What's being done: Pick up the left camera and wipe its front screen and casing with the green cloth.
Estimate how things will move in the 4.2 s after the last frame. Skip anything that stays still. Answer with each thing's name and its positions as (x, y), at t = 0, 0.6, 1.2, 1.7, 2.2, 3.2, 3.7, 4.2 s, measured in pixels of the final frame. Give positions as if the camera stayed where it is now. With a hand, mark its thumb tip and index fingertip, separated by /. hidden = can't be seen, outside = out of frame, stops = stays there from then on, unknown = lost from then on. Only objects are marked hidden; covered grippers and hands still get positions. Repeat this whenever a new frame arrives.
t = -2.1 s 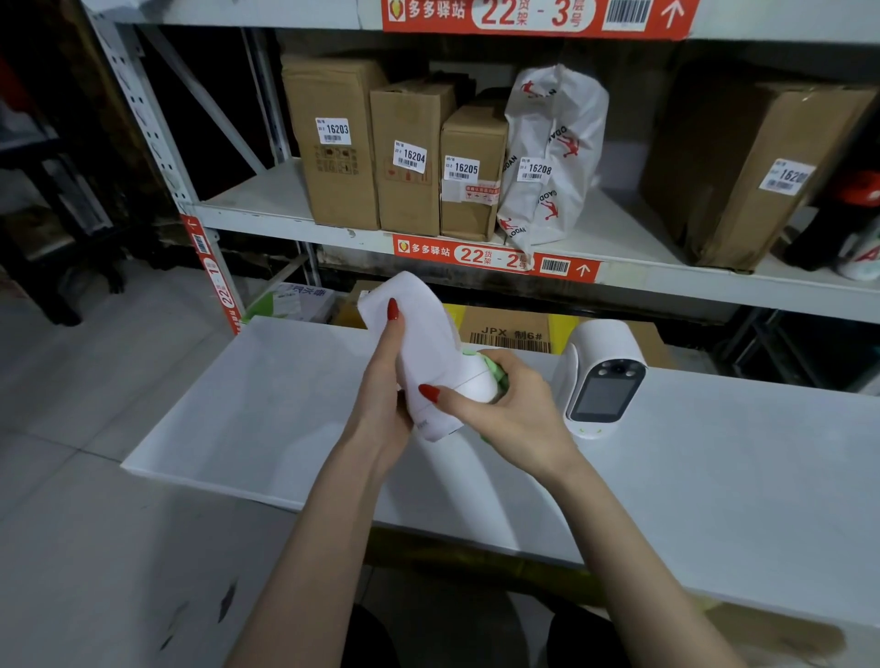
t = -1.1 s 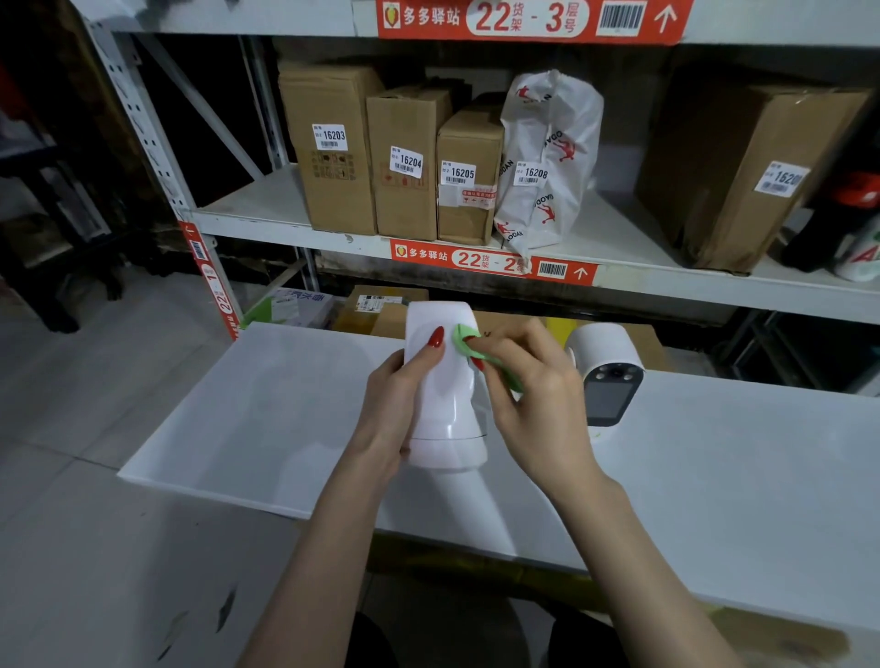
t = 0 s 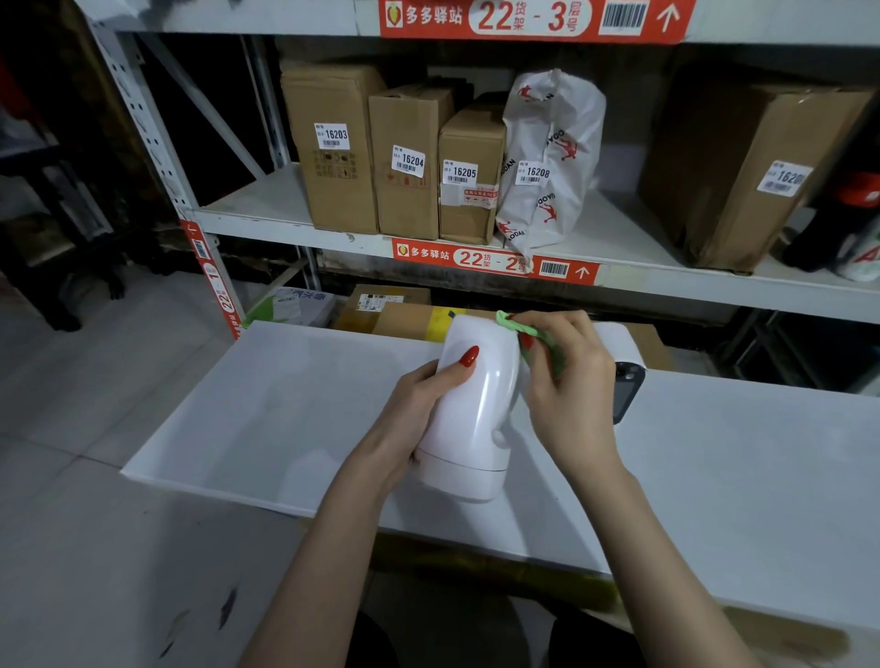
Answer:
white security camera with screen: (470, 406) (468, 399) (464, 390) (473, 400) (473, 403) (465, 390) (476, 401) (453, 380)
green cloth: (525, 331) (536, 381) (527, 382) (533, 339) (533, 344) (521, 361) (542, 342) (512, 377)
left hand: (478, 359)/(486, 367) (463, 349)/(480, 358) (448, 338)/(464, 344) (467, 346)/(482, 360) (465, 346)/(481, 360) (442, 334)/(467, 348) (459, 345)/(480, 360) (423, 326)/(451, 338)
right hand: (534, 340)/(512, 316) (530, 350)/(517, 340) (520, 353)/(508, 343) (524, 339)/(514, 312) (527, 342)/(516, 318) (507, 347)/(500, 332) (532, 339)/(523, 318) (496, 356)/(497, 352)

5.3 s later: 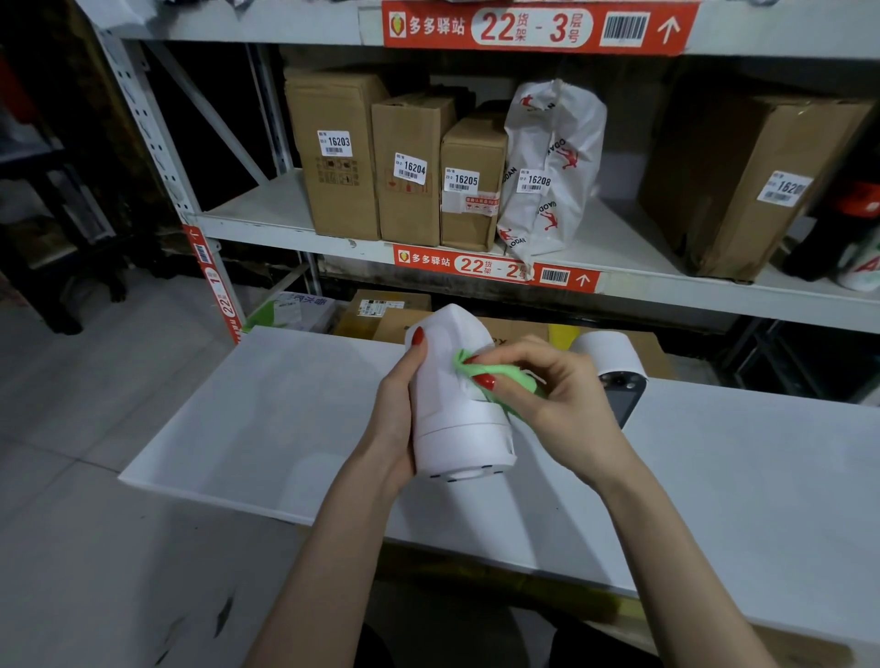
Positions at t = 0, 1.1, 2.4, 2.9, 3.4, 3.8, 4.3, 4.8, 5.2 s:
white security camera with screen: (457, 394) (443, 389) (431, 378) (407, 376) (403, 377) (408, 371) (411, 370) (414, 368) (426, 369)
green cloth: (498, 375) (497, 382) (497, 389) (477, 401) (475, 394) (489, 377) (499, 380) (497, 381) (506, 382)
left hand: (428, 336)/(462, 354) (410, 333)/(444, 348) (397, 336)/(425, 353) (377, 318)/(391, 348) (368, 318)/(385, 351) (364, 328)/(383, 343) (360, 329)/(391, 336) (363, 325)/(395, 332) (381, 319)/(421, 325)
right hand: (483, 380)/(472, 361) (492, 387)/(467, 377) (484, 381)/(470, 369) (454, 401)/(448, 393) (456, 396)/(441, 382) (475, 380)/(462, 365) (483, 376)/(470, 361) (479, 371)/(467, 355) (491, 369)/(476, 353)

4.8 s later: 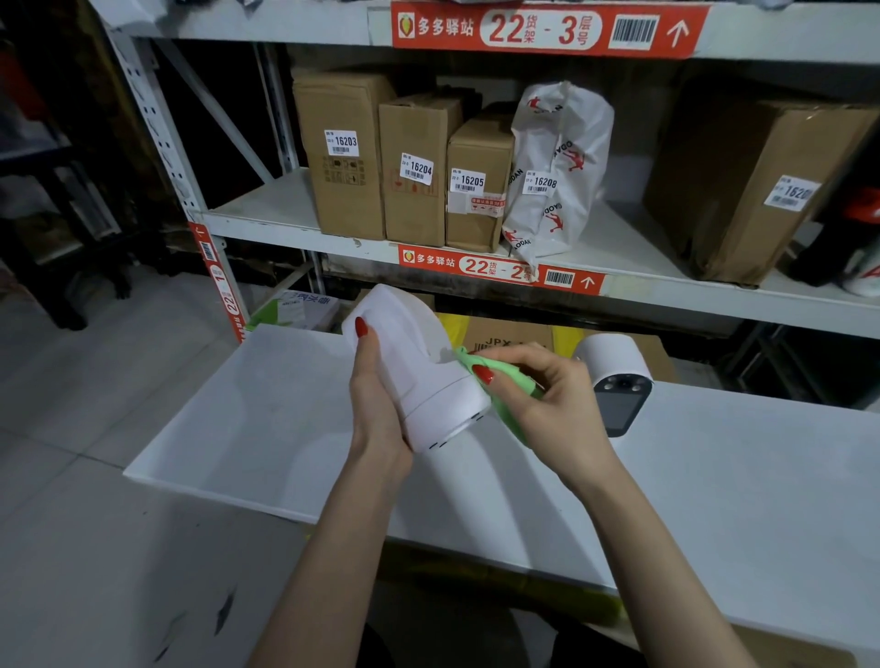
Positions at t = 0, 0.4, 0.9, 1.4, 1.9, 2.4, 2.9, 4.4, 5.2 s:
white security camera with screen: (419, 368) (432, 368) (425, 367) (415, 367) (419, 367) (430, 365) (426, 364) (428, 380) (468, 395)
green cloth: (503, 381) (512, 383) (513, 387) (505, 384) (511, 386) (505, 437) (473, 452) (491, 379) (520, 349)
left hand: (369, 324)/(401, 331) (387, 318)/(427, 324) (372, 320)/(417, 319) (360, 323)/(402, 317) (365, 320)/(407, 318) (379, 315)/(435, 323) (372, 313)/(427, 313) (375, 327)/(412, 331) (449, 337)/(466, 348)
right hand: (485, 372)/(473, 355) (497, 369)/(483, 353) (493, 371)/(483, 356) (484, 374)/(474, 358) (492, 373)/(482, 366) (503, 382)/(482, 385) (466, 355)/(433, 380) (482, 380)/(462, 374) (514, 348)/(500, 322)

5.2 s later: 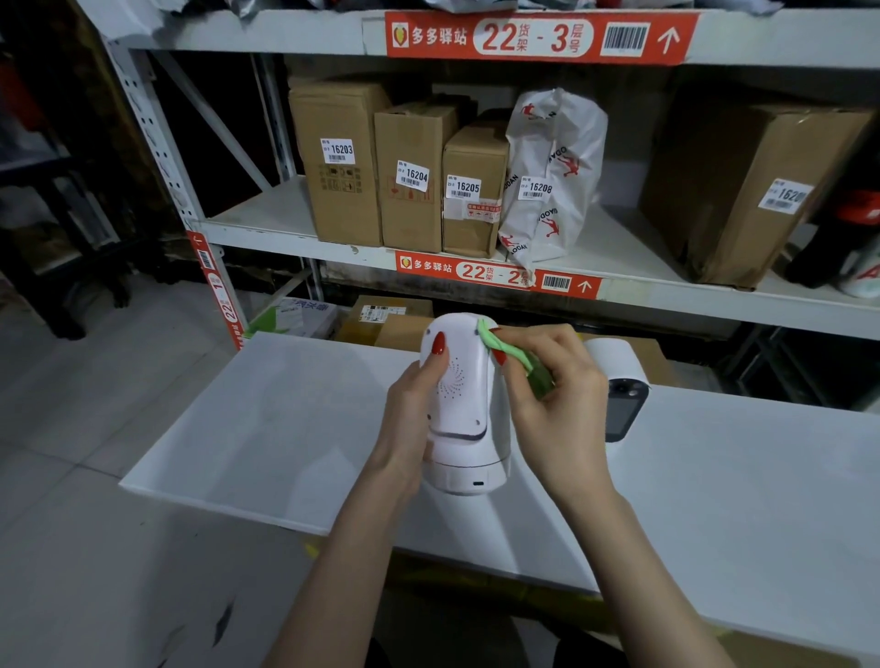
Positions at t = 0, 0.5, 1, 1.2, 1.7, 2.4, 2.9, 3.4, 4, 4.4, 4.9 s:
white security camera with screen: (465, 402) (473, 412) (481, 415) (478, 415) (465, 408) (447, 407) (445, 406) (466, 408) (467, 409) (475, 416) (454, 403)
green cloth: (516, 355) (520, 348) (535, 351) (535, 351) (517, 355) (496, 382) (484, 395) (518, 365) (523, 368) (532, 367) (505, 377)
left hand: (445, 344)/(462, 355) (459, 350)/(474, 359) (466, 352)/(489, 364) (461, 352)/(485, 366) (443, 345)/(464, 360) (424, 338)/(441, 361) (412, 343)/(445, 362) (431, 343)/(460, 359) (434, 346)/(464, 360) (445, 349)/(476, 369) (417, 341)/(451, 357)
right hand: (509, 354)/(495, 328) (518, 352)/(499, 323) (534, 357)/(521, 325) (537, 360)/(521, 329) (516, 359)/(499, 341) (483, 381)/(466, 366) (471, 397)/(456, 379) (508, 364)/(495, 344) (518, 369)/(501, 348) (528, 367)/(514, 341) (501, 373)/(489, 350)

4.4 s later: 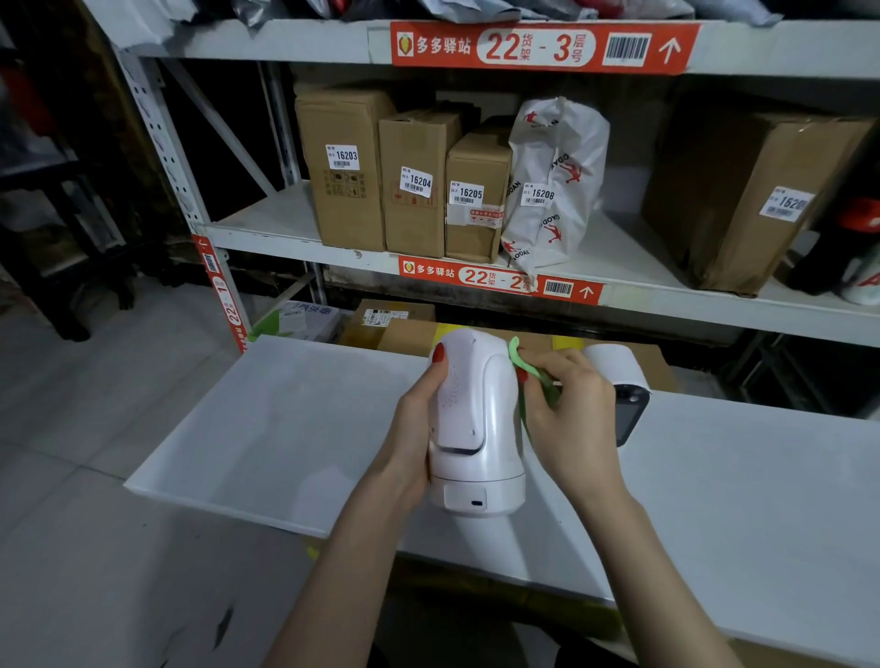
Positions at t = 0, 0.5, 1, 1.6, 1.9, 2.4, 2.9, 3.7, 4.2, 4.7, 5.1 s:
white security camera with screen: (477, 420) (456, 407) (451, 409) (445, 410) (444, 409) (445, 404) (457, 408) (416, 398) stops
green cloth: (533, 372) (507, 382) (492, 393) (486, 417) (484, 408) (504, 403) (512, 395) (476, 411) (462, 421) (477, 403) (473, 403)
left hand: (448, 354)/(479, 374) (420, 346)/(454, 362) (416, 348)/(448, 366) (410, 350)/(441, 365) (406, 351)/(436, 364) (399, 347)/(436, 356) (415, 350)/(451, 362) (369, 351)/(410, 361) (360, 353)/(405, 365) stops
right hand: (530, 372)/(516, 347) (503, 378)/(491, 355) (480, 392)/(464, 376) (473, 419)/(453, 407) (472, 410)/(453, 398) (490, 390)/(477, 378) (509, 383)/(493, 363) (464, 410)/(443, 393) (452, 422)/(432, 400) (469, 405)/(448, 384) (470, 404)/(445, 384)

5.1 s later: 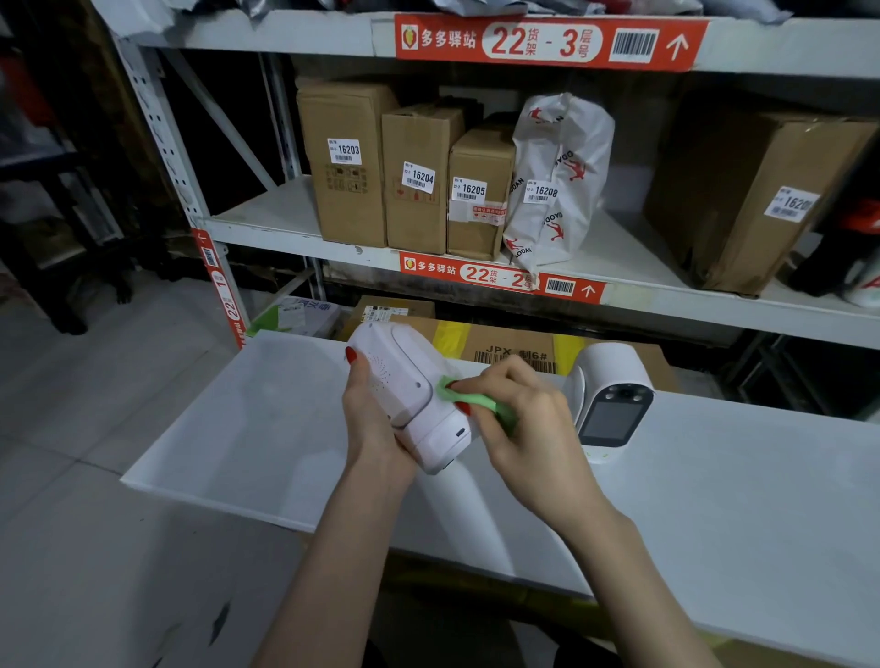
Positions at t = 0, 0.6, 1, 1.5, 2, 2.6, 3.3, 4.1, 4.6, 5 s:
white security camera with screen: (411, 394) (434, 394) (448, 397) (421, 389) (424, 388) (432, 382) (443, 377) (430, 387) (452, 402) (453, 406)
green cloth: (476, 401) (506, 386) (514, 386) (506, 396) (511, 409) (503, 459) (498, 460) (509, 402) (516, 367) (496, 384)
left hand: (359, 349)/(402, 357) (381, 342)/(420, 347) (400, 340)/(441, 350) (363, 339)/(409, 341) (368, 337)/(409, 340) (378, 338)/(423, 349) (395, 329)/(441, 341) (381, 332)/(422, 344) (426, 339)/(450, 355) (431, 336)/(452, 358)
right hand: (473, 401)/(448, 381) (496, 387)/(479, 364) (509, 384)/(487, 362) (493, 394)/(478, 379) (504, 398)/(483, 388) (497, 391)/(478, 417) (444, 407)/(468, 394) (479, 387)/(464, 391) (508, 369)/(496, 344) (486, 378)/(469, 357)

